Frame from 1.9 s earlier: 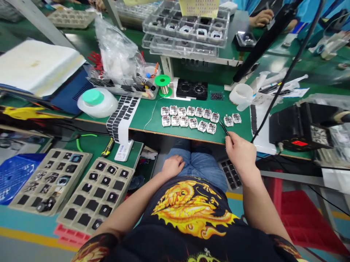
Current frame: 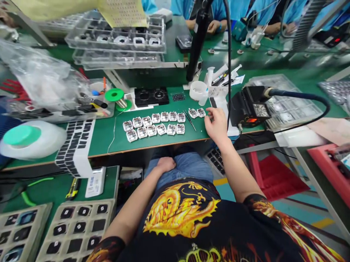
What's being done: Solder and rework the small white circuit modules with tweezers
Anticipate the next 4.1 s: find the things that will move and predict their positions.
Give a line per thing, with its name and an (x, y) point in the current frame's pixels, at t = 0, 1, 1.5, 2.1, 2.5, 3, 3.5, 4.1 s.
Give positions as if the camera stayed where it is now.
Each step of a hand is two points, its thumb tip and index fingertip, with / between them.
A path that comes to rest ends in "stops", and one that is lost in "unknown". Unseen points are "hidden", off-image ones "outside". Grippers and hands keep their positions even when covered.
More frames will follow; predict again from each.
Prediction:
white circuit module: (201, 113) (205, 113) (196, 125) (175, 153) (174, 155) (172, 157) (168, 156) (171, 157)
black tweezers: (190, 122) (190, 122) (190, 122) (190, 122) (191, 120) (212, 122) (212, 125) (195, 158)
right hand: (208, 117)/(205, 111) (203, 119)/(204, 105) (197, 132)/(196, 113) (187, 141)/(186, 131) (196, 125)/(199, 129) (214, 118)/(218, 121) (203, 126)/(203, 126) (186, 161)/(180, 156)

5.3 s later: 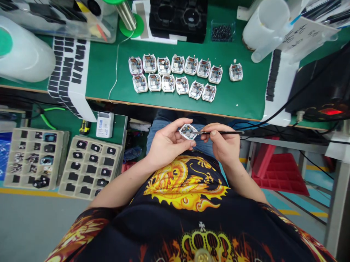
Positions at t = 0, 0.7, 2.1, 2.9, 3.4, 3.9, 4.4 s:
black tweezers: (220, 132) (220, 140) (211, 155) (210, 151) (212, 149) (213, 152) (218, 149)
right hand: (209, 131)/(205, 131) (204, 137)/(201, 134) (196, 148)/(192, 145) (199, 148)/(193, 142) (201, 145)/(194, 142) (202, 146)/(195, 143) (205, 142)/(199, 139)

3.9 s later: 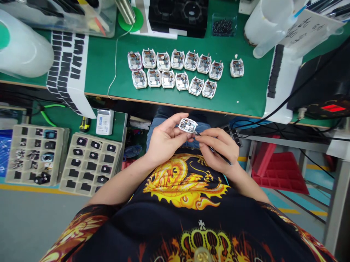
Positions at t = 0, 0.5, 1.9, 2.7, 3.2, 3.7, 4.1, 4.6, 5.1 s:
white circuit module: (188, 125) (190, 128) (194, 131) (191, 130) (187, 132) (192, 133) (192, 132) (191, 131) (190, 130)
black tweezers: (213, 148) (217, 145) (221, 139) (218, 134) (216, 138) (220, 141) (221, 140) (219, 138) (222, 136)
left hand: (194, 136)/(189, 115) (196, 139)/(191, 118) (200, 140)/(197, 122) (196, 141)/(195, 122) (192, 140)/(189, 123) (197, 142)/(194, 125) (198, 144)/(196, 124) (196, 142)/(194, 123) (195, 140)/(192, 122)
right hand: (202, 143)/(195, 139) (204, 139)/(199, 136) (207, 134)/(201, 134) (205, 134)/(201, 133) (203, 133)/(197, 133) (205, 138)/(198, 137) (207, 138)/(201, 137) (204, 136)/(199, 134) (205, 134)/(201, 133)

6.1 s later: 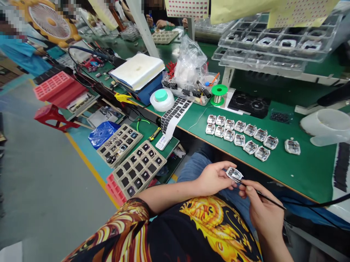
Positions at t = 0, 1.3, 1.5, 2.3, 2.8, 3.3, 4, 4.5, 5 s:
black tweezers: (260, 194) (260, 195) (259, 196) (262, 200) (261, 205) (264, 206) (260, 209) (261, 214) (263, 214)
right hand: (245, 186)/(245, 181) (244, 185)/(243, 182) (243, 187)/(242, 182) (246, 190)/(242, 186) (249, 195)/(243, 189) (251, 197)/(244, 191) (248, 199)/(242, 192) (249, 204)/(247, 197) (250, 203)/(245, 196)

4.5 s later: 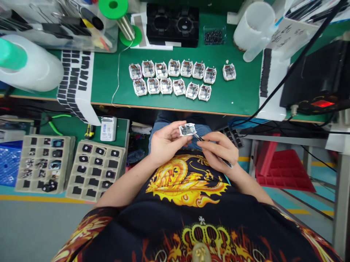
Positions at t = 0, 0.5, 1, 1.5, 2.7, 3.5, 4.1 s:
white circuit module: (187, 130) (188, 132) (188, 132) (188, 131) (189, 134) (193, 136) (194, 137)
left hand: (192, 138)/(187, 124) (193, 140)/(188, 125) (193, 141)/(189, 126) (193, 140)/(189, 125) (193, 140)/(192, 129) (196, 144)/(195, 132) (196, 146)/(196, 132)
right hand: (204, 146)/(198, 144) (204, 146)/(197, 144) (203, 146)/(195, 144) (203, 146)/(195, 143) (195, 149)/(188, 144) (198, 153)/(191, 149) (201, 154)/(195, 147)

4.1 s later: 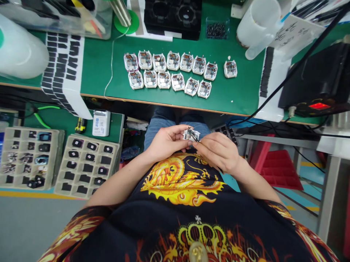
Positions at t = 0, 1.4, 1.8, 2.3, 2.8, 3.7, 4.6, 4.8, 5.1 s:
black tweezers: (207, 152) (217, 138) (215, 137) (214, 136) (216, 137) (213, 138) (209, 140) (214, 143) (216, 145)
left hand: (194, 145)/(194, 130) (193, 143)/(189, 127) (192, 143)/(189, 128) (191, 142)/(190, 129) (190, 143)/(190, 126) (191, 149)/(192, 131) (190, 146)/(190, 128) (186, 138)/(188, 125) (182, 127)/(187, 132)
right hand: (198, 153)/(192, 145) (204, 135)/(198, 132) (203, 134)/(197, 132) (202, 134)/(197, 133) (202, 133)/(196, 134) (201, 135)/(195, 136) (198, 135)/(191, 136) (201, 137)/(193, 136) (201, 139)/(194, 138)

